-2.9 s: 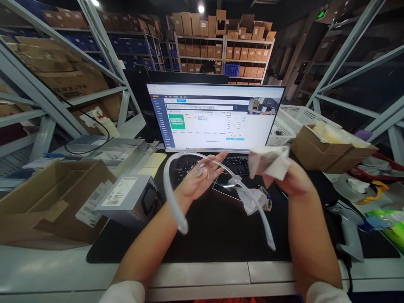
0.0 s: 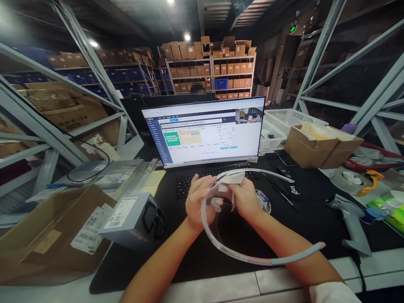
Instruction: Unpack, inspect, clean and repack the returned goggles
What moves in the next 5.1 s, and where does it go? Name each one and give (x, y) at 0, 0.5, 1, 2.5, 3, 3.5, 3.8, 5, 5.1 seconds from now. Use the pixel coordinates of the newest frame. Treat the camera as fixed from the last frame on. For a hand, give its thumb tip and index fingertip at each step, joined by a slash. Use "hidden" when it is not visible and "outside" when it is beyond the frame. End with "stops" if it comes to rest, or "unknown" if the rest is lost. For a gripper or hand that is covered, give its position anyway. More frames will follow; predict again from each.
clear goggles with grey arms: (224, 202) (217, 188) (215, 192) (233, 200) (210, 192) (224, 197) (227, 196) (214, 189) (211, 187)
white cleaning cloth: hidden (237, 192) (235, 194) (238, 199) (230, 193) (206, 182) (220, 185) (257, 172) (255, 173)
left hand: (221, 202)/(208, 191) (209, 188)/(203, 175) (208, 192)/(213, 179) (226, 199)/(225, 184) (205, 192)/(202, 177) (226, 201)/(216, 186) (228, 202)/(218, 188) (203, 190)/(203, 178) (200, 188)/(202, 175)
right hand: (223, 183)/(222, 180) (232, 179)/(233, 183) (243, 191)/(248, 205) (241, 203)/(244, 206) (248, 193)/(250, 206) (226, 177)/(224, 183) (229, 186)/(231, 190) (262, 175)/(259, 174) (261, 174)/(257, 174)

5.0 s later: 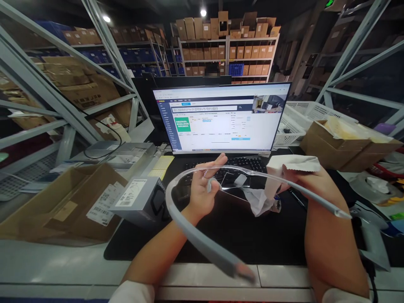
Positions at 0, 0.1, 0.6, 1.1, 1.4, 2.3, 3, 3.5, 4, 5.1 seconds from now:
clear goggles with grey arms: (227, 181) (224, 179) (209, 174) (229, 184) (224, 173) (211, 156) (211, 151) (233, 161) (232, 160) (234, 169)
white cleaning cloth: (290, 168) (289, 169) (286, 171) (290, 167) (308, 165) (321, 180) stops
left hand: (215, 181)/(215, 168) (212, 178)/(215, 165) (207, 172)/(221, 166) (220, 181)/(225, 170) (213, 169)/(213, 158) (211, 159)/(207, 152) (204, 155)/(200, 149) (213, 163)/(205, 150) (209, 162)/(201, 148) (212, 166)/(207, 151)
right hand: (281, 171)/(276, 170) (281, 171)/(274, 170) (280, 174)/(275, 169) (285, 168)/(278, 167) (308, 157)/(306, 164) (239, 182)/(243, 181) (267, 165)/(269, 169) (273, 165)/(272, 167) (273, 161)/(271, 167) (268, 164)/(270, 167)

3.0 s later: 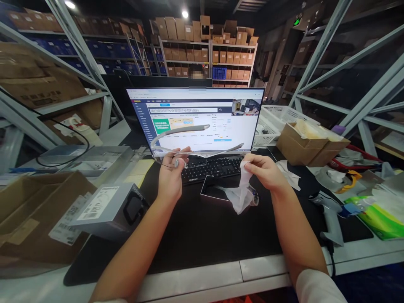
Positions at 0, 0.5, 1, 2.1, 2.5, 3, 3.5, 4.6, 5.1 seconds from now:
clear goggles with grey arms: (189, 153) (212, 162) (211, 161) (214, 170) (222, 187) (206, 164) (223, 162) (172, 149) (157, 144)
translucent white bag: (240, 194) (239, 198) (239, 198) (239, 198) (239, 198) (239, 198) (239, 198) (236, 190) (245, 159)
left hand: (182, 157)/(179, 151) (191, 165)/(183, 153) (188, 165)/(179, 151) (191, 168)/(185, 153) (202, 183)/(199, 169) (200, 166)/(201, 163) (208, 171)/(202, 163) (173, 156)/(171, 154) (159, 154)/(158, 149)
right hand: (243, 165)/(245, 169) (249, 164)/(249, 166) (248, 160)/(248, 166) (246, 164)/(247, 166) (243, 168)/(246, 175) (228, 167)/(226, 166) (254, 151)/(243, 148) (248, 180)/(250, 185) (248, 183)/(262, 187)

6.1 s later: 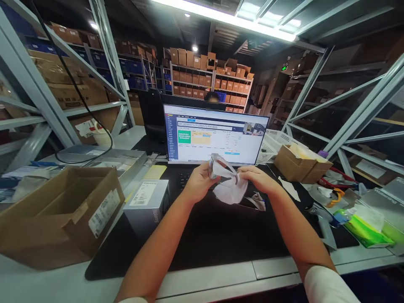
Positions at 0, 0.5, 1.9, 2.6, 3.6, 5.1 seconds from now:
clear goggles with grey arms: (223, 168) (231, 182) hidden hidden hidden hidden
translucent white bag: (230, 191) (232, 186) (243, 185) (238, 177) (244, 193) (239, 189)
tag with blue cord: (258, 201) (258, 201) (258, 201) (258, 201) (258, 201) (217, 174)
left hand: (223, 175)/(225, 164) (228, 185)/(229, 173) (240, 188)/(237, 169) (231, 185)/(231, 186) (217, 167)/(225, 164) (215, 183)/(219, 181)
right hand: (237, 176)/(243, 182) (234, 177)/(239, 186) (245, 179)/(247, 185) (246, 166)/(247, 173) (235, 175)/(234, 186) (232, 181)/(230, 188)

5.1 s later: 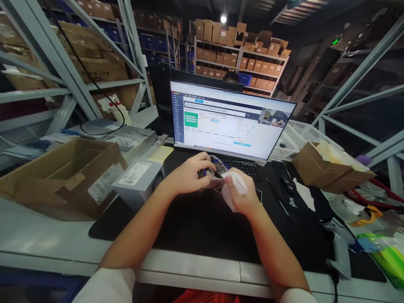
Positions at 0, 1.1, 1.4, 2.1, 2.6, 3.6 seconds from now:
translucent white bag: (234, 189) (255, 181) (253, 179) (221, 179) (218, 176) (214, 175)
tag with blue cord: (217, 166) (223, 179) (216, 174) (199, 159) (206, 162) (209, 171)
left hand: (209, 176)/(214, 174) (225, 185)/(215, 188) (220, 179)/(212, 183) (203, 160)/(203, 150) (205, 159)/(211, 155) (211, 169)/(208, 166)
right hand: (227, 178)/(224, 185) (301, 183)/(282, 183) (288, 176)/(273, 178) (226, 185)/(212, 175) (219, 178)/(209, 170) (215, 182)/(211, 167)

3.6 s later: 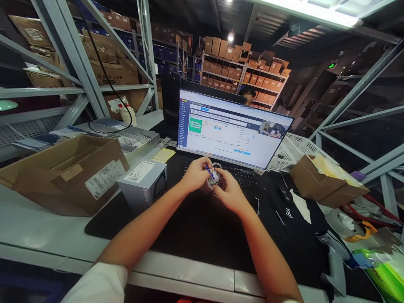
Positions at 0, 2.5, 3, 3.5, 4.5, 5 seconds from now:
translucent white bag: (215, 178) hidden (275, 196) (260, 209) (222, 239) (231, 236)
black goggles case: hidden (235, 195) (228, 239) (215, 232) (222, 228) (223, 240)
tag with blue cord: (211, 173) hidden (286, 219) (268, 228) (228, 247) (233, 240)
left hand: (212, 173)/(209, 169) (233, 184)/(221, 189) (213, 245)/(202, 253) (206, 243)/(212, 221) (210, 237)/(215, 229) (201, 245)/(208, 234)

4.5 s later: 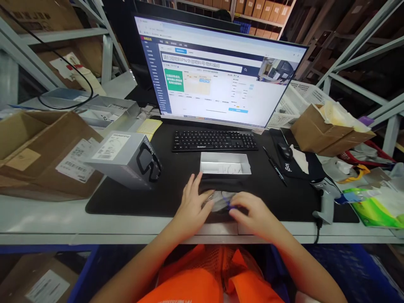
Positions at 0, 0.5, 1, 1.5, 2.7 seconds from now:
translucent white bag: (221, 201) (230, 198) (230, 198) hidden hidden
black goggles case: (221, 190) (223, 200) (229, 199) (238, 201) (216, 201)
left hand: (210, 200)/(214, 193) (201, 208)/(207, 197) (224, 212)/(221, 198) (240, 220)/(243, 200) (193, 207)/(197, 200)
right hand: (229, 210)/(228, 207) (257, 205)/(249, 198) (245, 200)/(241, 201) (244, 199)/(240, 200) (225, 215)/(216, 183)

